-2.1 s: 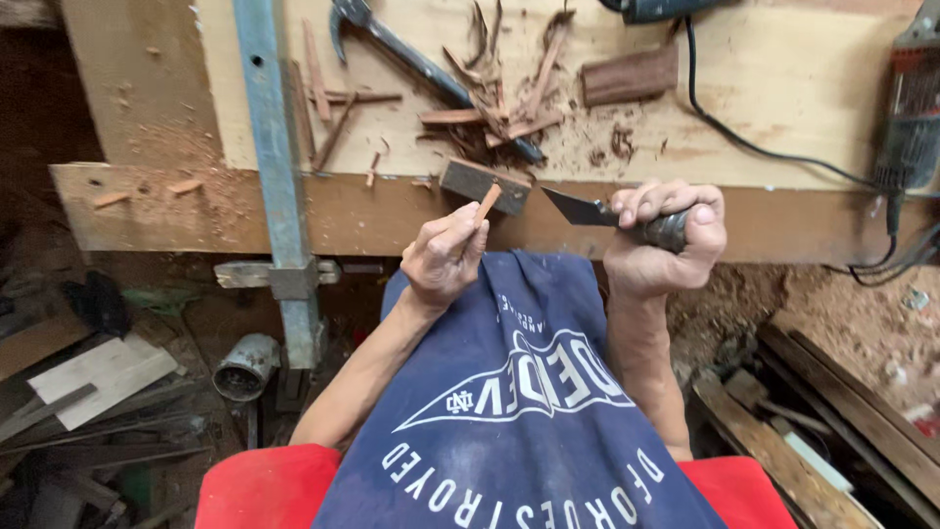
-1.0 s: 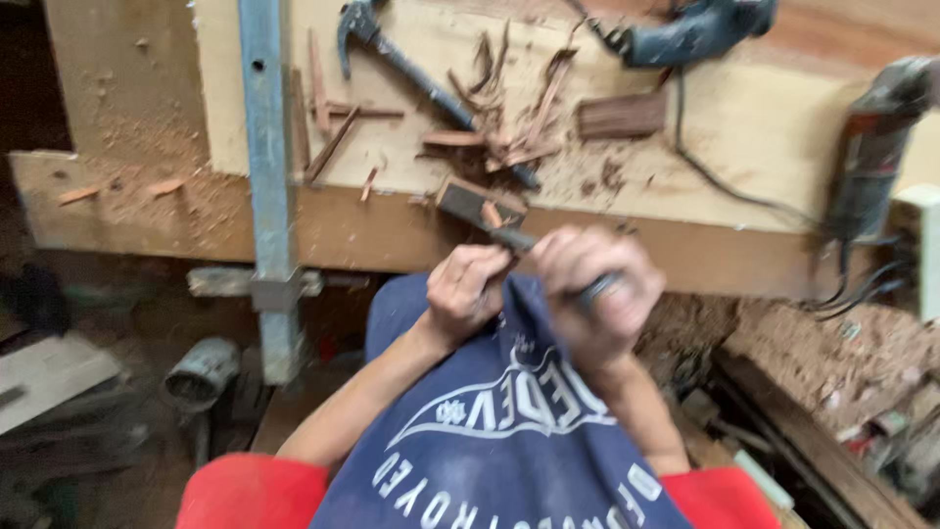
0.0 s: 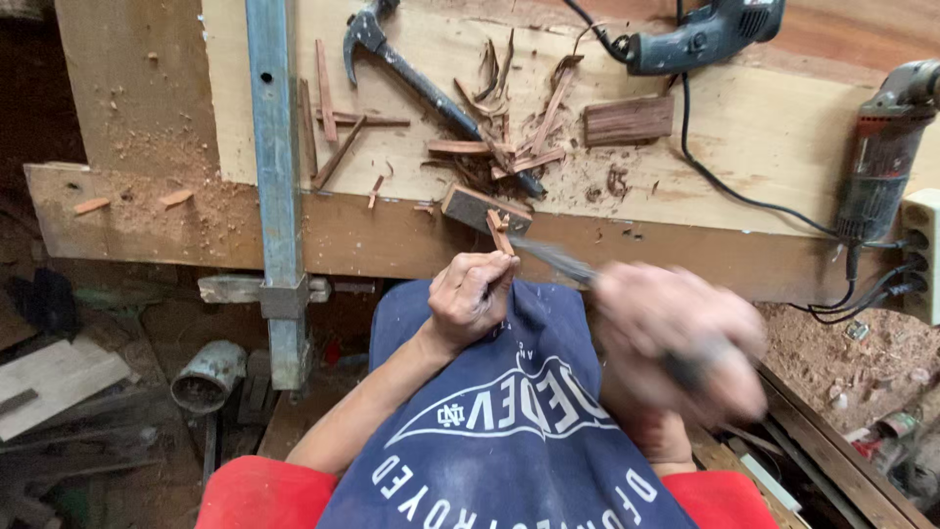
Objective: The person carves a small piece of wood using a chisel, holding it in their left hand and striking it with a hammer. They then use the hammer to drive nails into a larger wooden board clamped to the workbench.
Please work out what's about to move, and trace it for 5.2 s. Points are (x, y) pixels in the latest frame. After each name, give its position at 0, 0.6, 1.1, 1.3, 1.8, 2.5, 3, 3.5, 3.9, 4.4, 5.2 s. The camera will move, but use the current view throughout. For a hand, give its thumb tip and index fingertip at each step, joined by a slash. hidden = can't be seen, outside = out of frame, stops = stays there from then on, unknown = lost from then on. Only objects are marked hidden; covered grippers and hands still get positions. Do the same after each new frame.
wide-blade chisel: (609, 291) (599, 282) (557, 247) (543, 257) (544, 247) (582, 274) (555, 297) (544, 262) (539, 245) (562, 289) (535, 247)
left hand: (515, 263)/(504, 263) (517, 259)/(507, 266) (519, 270)/(509, 270) (521, 266)/(514, 264) (515, 266)/(508, 268) (500, 270)/(504, 261) (500, 271)/(505, 266) (496, 278)/(505, 269) (507, 273)/(501, 267) (508, 272)/(511, 266) (505, 282)/(513, 269)
right hand: (747, 376)/(684, 356) (693, 346)/(651, 325) (627, 261)/(599, 252) (597, 288)/(564, 278) (601, 261)/(570, 248) (637, 322)/(603, 313) (608, 363)/(578, 342) (580, 298)/(557, 280) (569, 255)/(546, 244) (619, 337)/(584, 322) (575, 273)/(547, 262)

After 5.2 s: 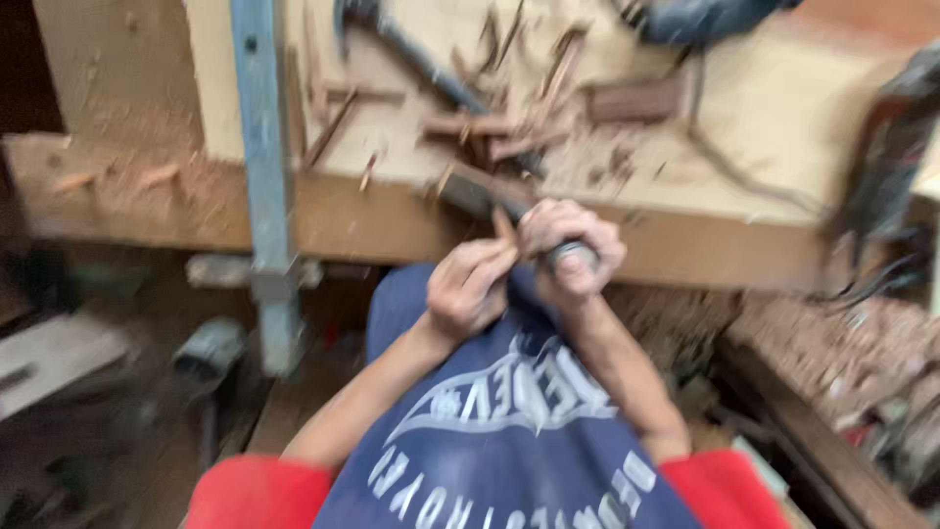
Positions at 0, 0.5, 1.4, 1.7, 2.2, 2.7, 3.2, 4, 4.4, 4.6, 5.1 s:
wide-blade chisel: (532, 228) (556, 274) (539, 234) (536, 230) (564, 286) (605, 268) (565, 285) (544, 285) (545, 245) (559, 279) (539, 256)
small reddish wooden peg: (504, 228) (497, 214) (501, 233) (501, 229) (506, 206) (496, 233) (498, 224) (491, 225) (495, 233) (496, 229) (499, 240)
left hand: (501, 266)/(509, 251) (487, 264)/(500, 252) (496, 272)/(503, 255) (501, 259)/(507, 252) (491, 259)/(500, 247) (489, 273)/(498, 258) (494, 272)/(508, 258) (482, 269)/(496, 254) (495, 268)/(503, 259) (506, 268)/(507, 259) (503, 275)/(508, 264)
right hand: (573, 255)/(544, 244) (604, 349)/(572, 335) (576, 272)/(552, 265) (563, 243)/(537, 234) (613, 367)/(582, 346) (675, 305)/(633, 292) (625, 359)/(585, 336) (570, 329)/(553, 318) (574, 291)/(549, 270) (615, 344)/(583, 328) (568, 302)/(543, 285)

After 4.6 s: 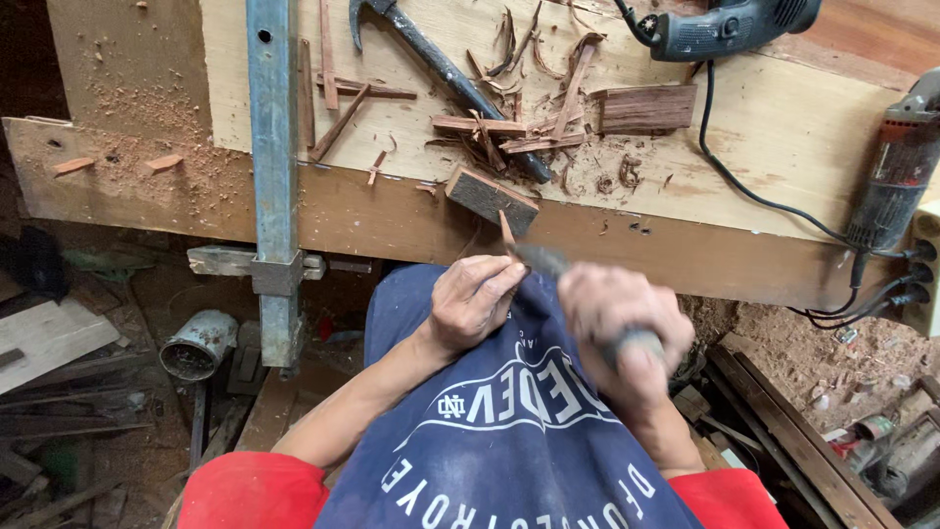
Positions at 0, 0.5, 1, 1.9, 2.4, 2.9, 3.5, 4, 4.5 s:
wide-blade chisel: (576, 291) (554, 266) (539, 275) (525, 257) (543, 258) (569, 249) (570, 278) (569, 277) (614, 301)
small reddish wooden peg: (508, 235) (510, 246) (506, 246) (362, 112) stops
small reddish wooden peg: (477, 123) (477, 123) (477, 123) (477, 123) (471, 172) (464, 226) (497, 241) stops
left hand: (516, 275)/(518, 266) (513, 281)/(519, 271) (512, 274)/(515, 267) (442, 156)/(434, 138) (518, 110)/(512, 97) (450, 250)/(421, 236) (510, 274)/(504, 268) (511, 268)/(508, 264) (506, 266)/(509, 263)
right hand: (633, 361)/(597, 341) (585, 314)/(557, 295) (562, 297)/(543, 278) (552, 281)/(531, 256) (551, 288)/(532, 271) (603, 257)/(573, 242) (634, 304)/(599, 289) (634, 309)/(594, 293) (654, 339)/(601, 309)

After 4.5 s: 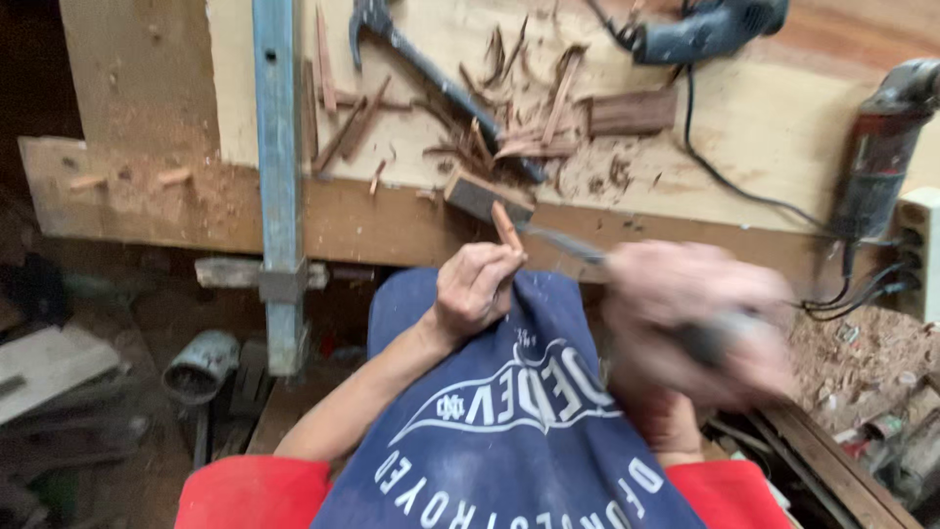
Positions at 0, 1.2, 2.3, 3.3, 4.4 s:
wide-blade chisel: (624, 279) (582, 266) (581, 235) (569, 242) (552, 218)
right hand: (666, 313)/(612, 290) (649, 304)/(610, 289) (656, 236)/(620, 228) (633, 253)/(605, 244) (592, 215)/(564, 207)

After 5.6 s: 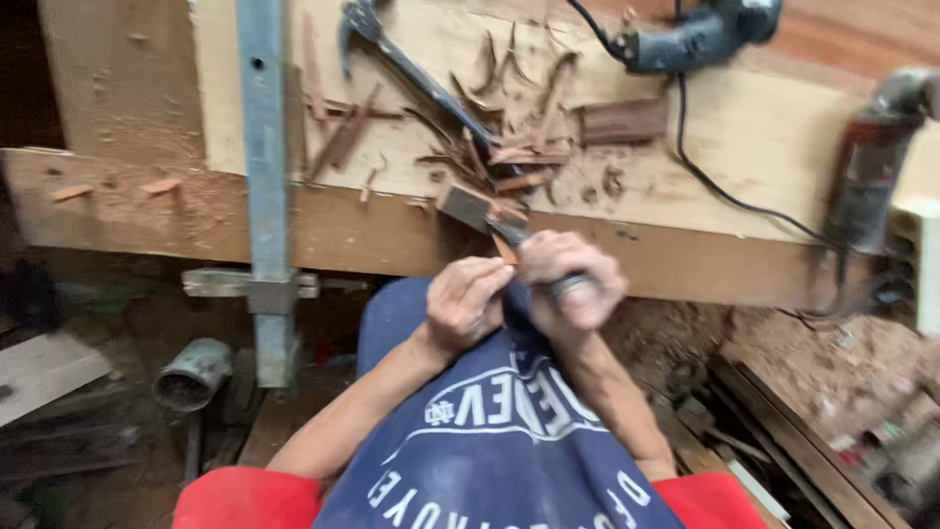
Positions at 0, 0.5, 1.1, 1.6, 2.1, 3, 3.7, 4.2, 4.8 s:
wide-blade chisel: (536, 257) (544, 235) (605, 298) (602, 305) (556, 283) (541, 256) (579, 292) (546, 278) (609, 318)
small reddish wooden peg: (504, 247) (501, 240) (502, 236) (504, 237) (499, 225) (504, 247) (504, 232) stops
right hand: (573, 295)/(546, 271) (575, 242)/(559, 235) (688, 348)/(638, 319) (698, 370)/(657, 359) (618, 323)/(579, 299) (578, 276)/(552, 264) (649, 360)/(599, 340) (594, 335)/(557, 314) (674, 384)/(614, 342)

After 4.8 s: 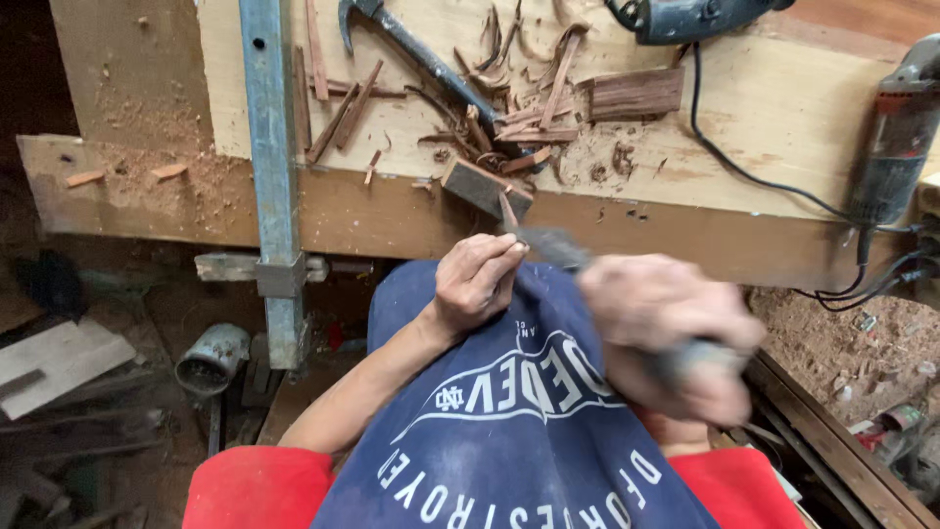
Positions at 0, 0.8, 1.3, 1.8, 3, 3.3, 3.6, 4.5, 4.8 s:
wide-blade chisel: (614, 294) (543, 232) (612, 155) (598, 111) stops
small reddish wooden peg: (508, 216) (511, 233) (413, 190) (449, 286) (113, 164) (134, 168) (133, 165) (153, 197) (153, 197)
claw hammer: (430, 66) (430, 66) (430, 66) (427, 59) (366, 133) (288, 180) (241, 176) (260, 161) (274, 188)
left hand: (517, 254)/(518, 248) (515, 261)/(517, 258) (378, 217)/(371, 211) (444, 291)/(423, 259) (107, 169)/(118, 158) (116, 169)/(126, 159) (112, 173)/(127, 159) (86, 217)/(128, 186) (109, 225)/(160, 180)
right hand: (679, 359)/(618, 317) (574, 258)/(542, 235) (718, 136)/(687, 131) (503, 153)/(502, 130) (277, 203)/(287, 194) (211, 259)/(213, 241) (159, 255)/(178, 235) (168, 243)/(203, 239) (191, 238)/(221, 238)

